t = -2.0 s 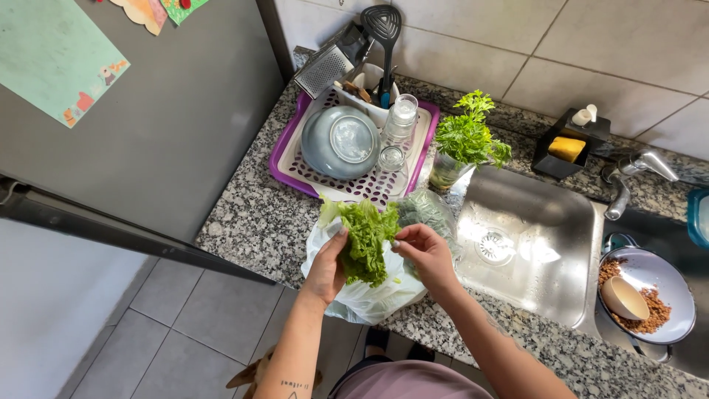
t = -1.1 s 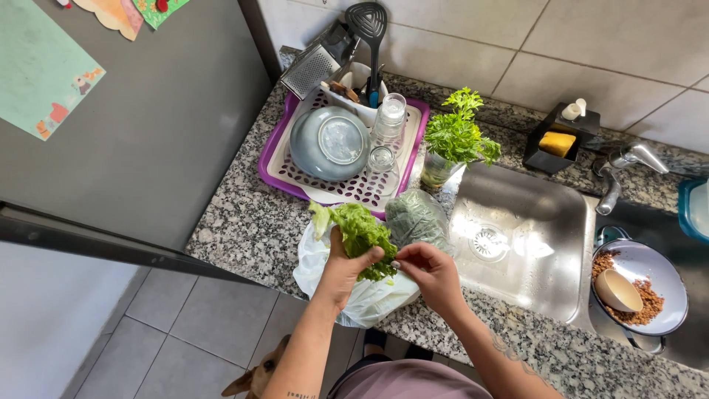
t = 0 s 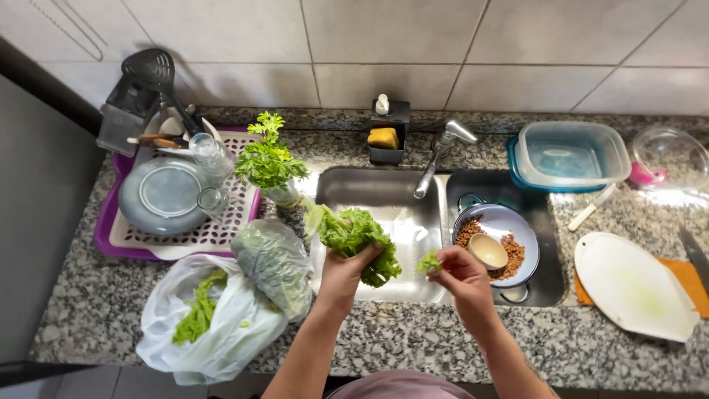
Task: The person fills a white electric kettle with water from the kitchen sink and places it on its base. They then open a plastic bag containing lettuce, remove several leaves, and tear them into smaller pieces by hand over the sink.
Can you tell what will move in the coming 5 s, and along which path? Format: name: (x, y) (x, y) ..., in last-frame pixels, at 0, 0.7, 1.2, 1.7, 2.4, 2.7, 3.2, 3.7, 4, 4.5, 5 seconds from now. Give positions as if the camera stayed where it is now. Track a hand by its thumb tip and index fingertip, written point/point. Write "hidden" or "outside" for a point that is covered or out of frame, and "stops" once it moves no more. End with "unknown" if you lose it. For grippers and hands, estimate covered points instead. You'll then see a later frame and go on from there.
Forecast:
bunch of green lettuce leaves: (357, 238) (360, 236) (335, 237) (360, 239) (368, 248) (370, 246) (377, 253) (378, 249) (395, 247) (387, 241) (415, 233)
left hand: (378, 245)/(374, 238) (380, 234)/(372, 225) (356, 232)/(345, 226) (378, 250)/(373, 227) (373, 265)/(370, 241) (382, 250)/(375, 238) (362, 238)/(358, 239) (378, 252)/(374, 239) (373, 251)/(383, 233) (381, 252)/(394, 251) (384, 269)/(371, 234)
right hand: (431, 271)/(433, 264) (400, 249)/(394, 239) (425, 247)/(415, 214) (403, 224)/(399, 201) (411, 226)/(406, 211) (391, 254)/(398, 219) (411, 247)/(408, 231) (416, 235)/(408, 222) (437, 219)/(422, 219) (383, 228)/(379, 224) (409, 238)/(418, 211)

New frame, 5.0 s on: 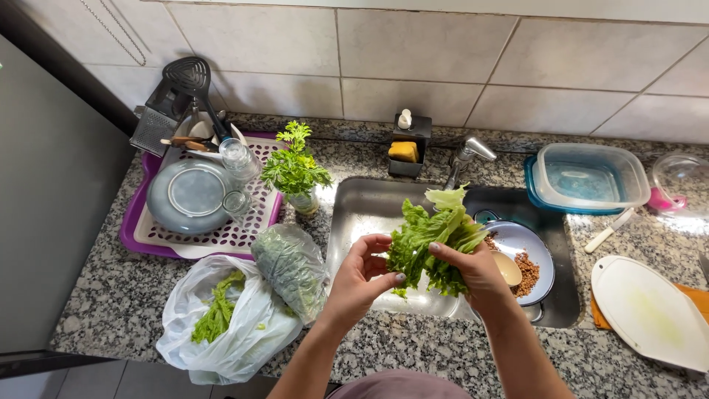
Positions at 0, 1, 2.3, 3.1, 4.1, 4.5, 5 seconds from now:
bunch of green lettuce leaves: (435, 244) (465, 252) (472, 250) (467, 249) (484, 247) (482, 244) (471, 253)
left hand: (405, 278)/(393, 243) (396, 278)/(412, 288) (386, 257)/(385, 247) (426, 271)/(427, 263) (387, 259)/(380, 216) (437, 270)/(428, 258) (396, 245)/(402, 234)
right hand: (430, 248)/(438, 224) (478, 257)/(459, 227) (449, 254)/(463, 237) (446, 256)/(460, 238) (462, 252)/(488, 230) (451, 251)/(474, 232) (462, 272)/(464, 242)

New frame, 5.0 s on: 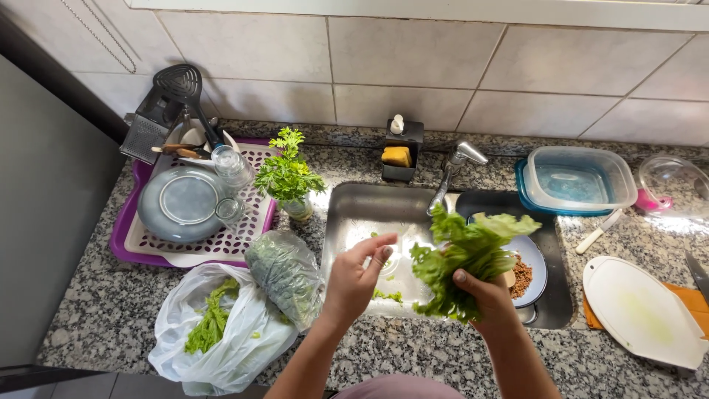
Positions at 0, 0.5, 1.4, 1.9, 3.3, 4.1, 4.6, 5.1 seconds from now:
bunch of green lettuce leaves: (465, 257) (428, 279) (439, 274) (436, 284) (434, 290) (442, 290) (440, 297) (443, 276)
left hand: (391, 251)/(397, 239) (414, 260)/(405, 241) (391, 284)/(399, 265) (397, 320)/(401, 314) (407, 253)/(405, 258) (394, 271)/(379, 228) (433, 266)/(449, 254) (426, 251)/(428, 246)
right hand: (457, 276)/(459, 246) (436, 274)/(432, 246) (418, 276)/(419, 269) (427, 285)/(430, 275) (427, 272)/(417, 266) (437, 277)/(432, 257) (424, 280)/(425, 269) (448, 257)/(441, 240)

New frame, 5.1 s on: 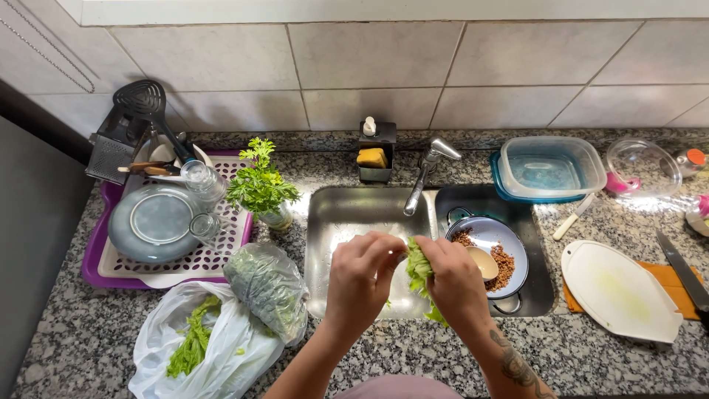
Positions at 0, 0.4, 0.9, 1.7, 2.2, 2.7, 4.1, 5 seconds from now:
bunch of green lettuce leaves: (422, 275) (419, 272) (424, 277) (413, 269) (244, 345) (200, 324) (339, 290) (371, 311)
left hand: (400, 253)/(401, 248) (430, 281)/(417, 261) (377, 223)/(383, 229) (273, 310)/(274, 296) (198, 346)/(185, 340) (142, 325)/(141, 313) (304, 266)/(325, 256) (359, 258)/(366, 259)
right hand: (425, 256)/(417, 240) (422, 258)/(418, 234) (431, 256)/(411, 250) (401, 252)/(400, 238) (253, 339)/(214, 344) (168, 335)/(171, 298) (333, 269)/(335, 259) (369, 273)/(368, 276)

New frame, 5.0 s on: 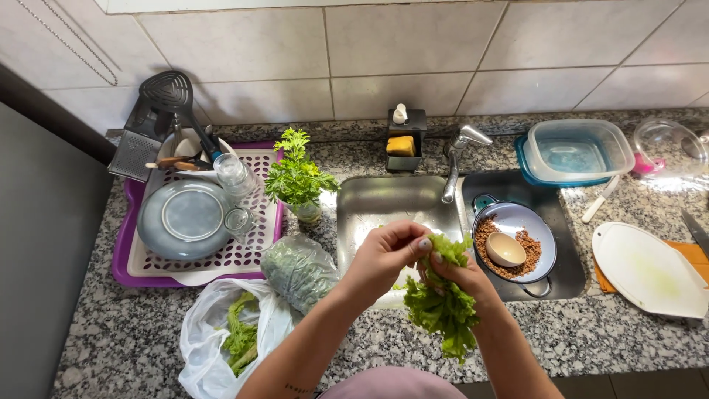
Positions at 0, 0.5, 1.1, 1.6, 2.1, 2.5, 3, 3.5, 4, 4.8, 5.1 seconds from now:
bunch of green lettuce leaves: (442, 297) (458, 275) (430, 268) (313, 341) (321, 345) (306, 347) (295, 331) (284, 326) (280, 328) (263, 332) (267, 327)
white plastic bag of lettuce: (235, 336) (235, 336) (235, 336) (248, 342) (254, 340) (245, 339) (237, 340) stops
left hand: (431, 244)/(435, 245) (398, 221)/(395, 221) (249, 334)/(241, 317) outside/(269, 383) (286, 361)/(278, 352) (228, 348)/(229, 322) (225, 340)/(221, 330) (238, 350)/(233, 339) (211, 329)/(208, 330) (180, 319)/(176, 322) (187, 315)/(171, 323)
right hand: (432, 260)/(429, 262) (484, 229)/(464, 233) (414, 238)/(422, 227) (302, 361)/(301, 362) (312, 359)/(311, 363) (300, 353)/(297, 357) (268, 324)/(271, 313) (253, 316)/(260, 308) (248, 320)/(254, 305) (225, 327)/(238, 295) (234, 308)/(243, 293)

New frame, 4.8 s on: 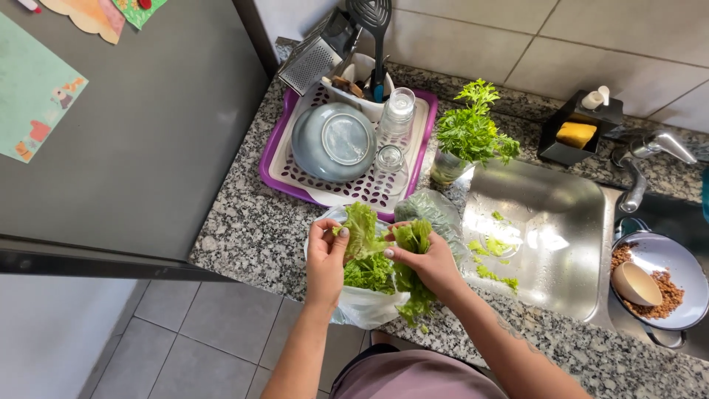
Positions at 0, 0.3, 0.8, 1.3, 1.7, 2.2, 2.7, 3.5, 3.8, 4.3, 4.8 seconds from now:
bunch of green lettuce leaves: (413, 269) (424, 266) (468, 280) (607, 284) (635, 274) (612, 259) (444, 278) (435, 264) (447, 267) (523, 276) (630, 287)
left hand: (341, 230)/(336, 231) (363, 228)/(347, 230) (431, 279)/(442, 280) (584, 238)/(591, 235) (580, 208)/(593, 178) (368, 244)/(368, 240) (354, 256)/(348, 256) (353, 237)/(346, 224) (387, 233)/(384, 227) (501, 242)/(506, 230) (638, 245)/(642, 232)
right hand: (383, 252)/(393, 228) (401, 237)/(402, 227) (456, 245)/(448, 227) (586, 260)/(583, 246) (630, 247)/(622, 240) (594, 239)/(611, 231) (419, 274)/(412, 260) (408, 258)/(410, 244) (420, 250)/(423, 234) (518, 262)/(511, 249) (599, 256)/(596, 257)

